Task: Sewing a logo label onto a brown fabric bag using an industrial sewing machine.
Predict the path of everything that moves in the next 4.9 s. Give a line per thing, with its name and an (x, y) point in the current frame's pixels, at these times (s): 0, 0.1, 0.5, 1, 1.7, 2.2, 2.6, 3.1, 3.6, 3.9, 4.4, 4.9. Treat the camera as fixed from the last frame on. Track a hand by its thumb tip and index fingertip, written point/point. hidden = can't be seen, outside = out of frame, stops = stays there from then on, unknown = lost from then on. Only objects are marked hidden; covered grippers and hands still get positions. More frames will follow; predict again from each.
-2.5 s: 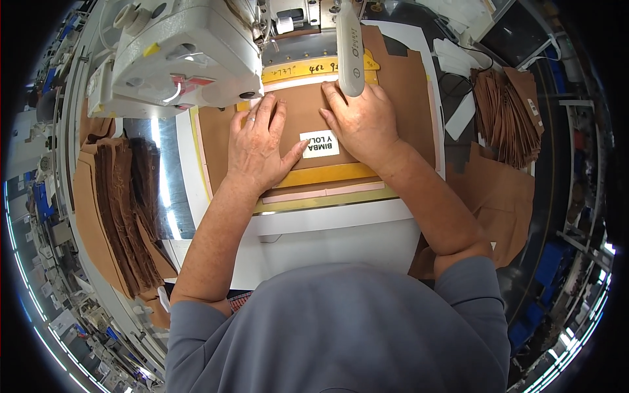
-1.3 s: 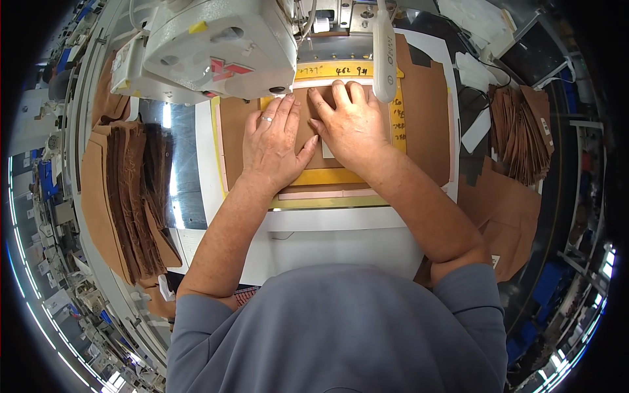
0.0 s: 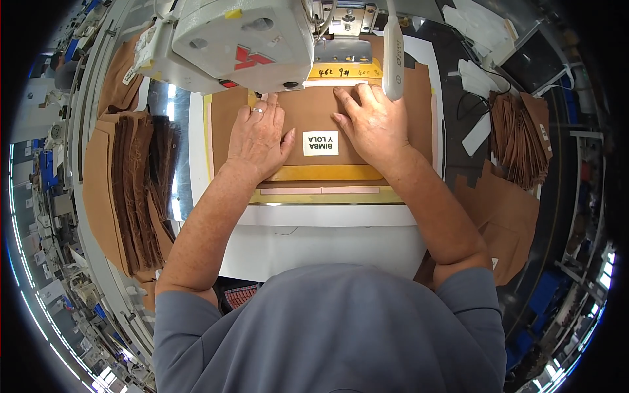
brown fabric bag panel with logo label: (316, 126) (314, 126) (304, 126) (293, 125) (278, 124) (264, 129) stops
left hand: (289, 131)/(275, 107) (286, 132)/(273, 107) (294, 134)/(275, 93) (288, 132)/(281, 90) (274, 130)/(258, 97) (288, 125)/(295, 99) (289, 132)/(298, 101) (298, 132)/(301, 98) (296, 130)/(302, 106) (306, 137)/(305, 112) (363, 181)/(356, 167) (361, 184)/(358, 180)
right hand: (336, 117)/(342, 94) (336, 119)/(342, 95) (336, 122)/(339, 93) (325, 122)/(327, 92) (309, 126)/(314, 99) (300, 136)/(302, 106) (310, 148)/(306, 125) (315, 166)/(310, 157) (313, 167)/(306, 155) (344, 99)/(345, 80) (348, 72)/(372, 63) (356, 69)/(370, 68)

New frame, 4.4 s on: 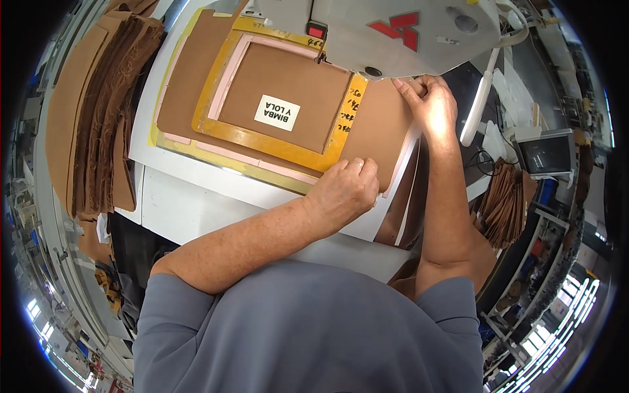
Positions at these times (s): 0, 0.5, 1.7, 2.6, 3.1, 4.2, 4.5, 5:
left hand: (366, 191)/(366, 176) (364, 193)/(364, 189) (363, 194)/(368, 187) (326, 110)/(333, 98) (326, 112)/(339, 92) (308, 152)/(309, 140) (312, 149)/(311, 139) (309, 147)/(320, 117)
right hand: (394, 82)/(416, 85) (401, 82)/(412, 88) (399, 99)/(406, 96) (396, 107)/(404, 102) (395, 107)/(410, 98) (397, 104)/(402, 101) (394, 104)/(407, 104) (394, 105)/(413, 95)

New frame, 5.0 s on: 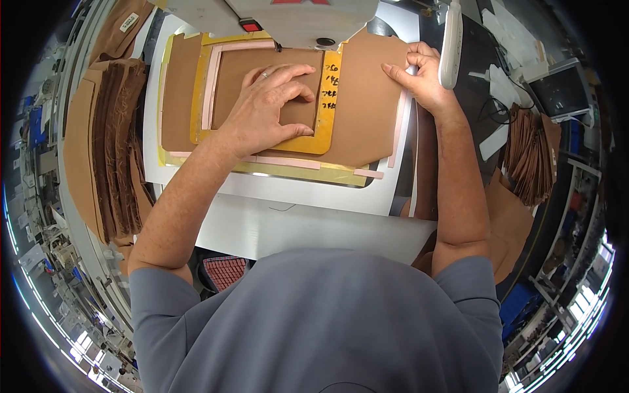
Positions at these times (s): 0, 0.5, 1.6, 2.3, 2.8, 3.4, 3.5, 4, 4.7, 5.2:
brown fabric bag panel with logo label: (272, 94) (271, 96) (270, 91) (276, 70) (278, 59) (281, 52) (281, 50) (284, 47) (292, 49) (282, 40)
left hand: (304, 132)/(306, 101) (306, 137)/(314, 89) (306, 124)/(320, 83) (313, 108)/(316, 74) (319, 109)/(314, 78) (313, 100)/(316, 69) (312, 98)/(317, 66) (302, 90)/(306, 60) (259, 120)/(257, 98) (233, 140)/(223, 123)
right hand: (383, 70)/(403, 56) (383, 71)/(404, 60) (384, 65)/(400, 61) (387, 44)/(403, 51) (355, 87)/(363, 66) (331, 106)/(332, 78) (333, 102)/(332, 74) (338, 84)/(337, 61) (344, 87)/(344, 60) (380, 93)/(392, 66)

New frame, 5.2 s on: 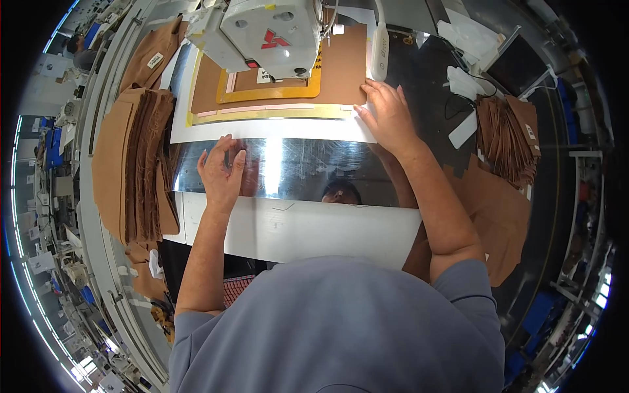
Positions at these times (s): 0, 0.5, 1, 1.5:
brown fabric bag panel with logo label: (277, 77) (320, 62) (343, 62) (342, 113)
left hand: (243, 155)/(236, 142) (238, 116)/(223, 105) (274, 96)/(263, 90) (256, 136)/(246, 142)
right hand: (356, 110)/(363, 86) (380, 100)/(405, 83) (400, 105)/(409, 97) (408, 154)/(417, 144)

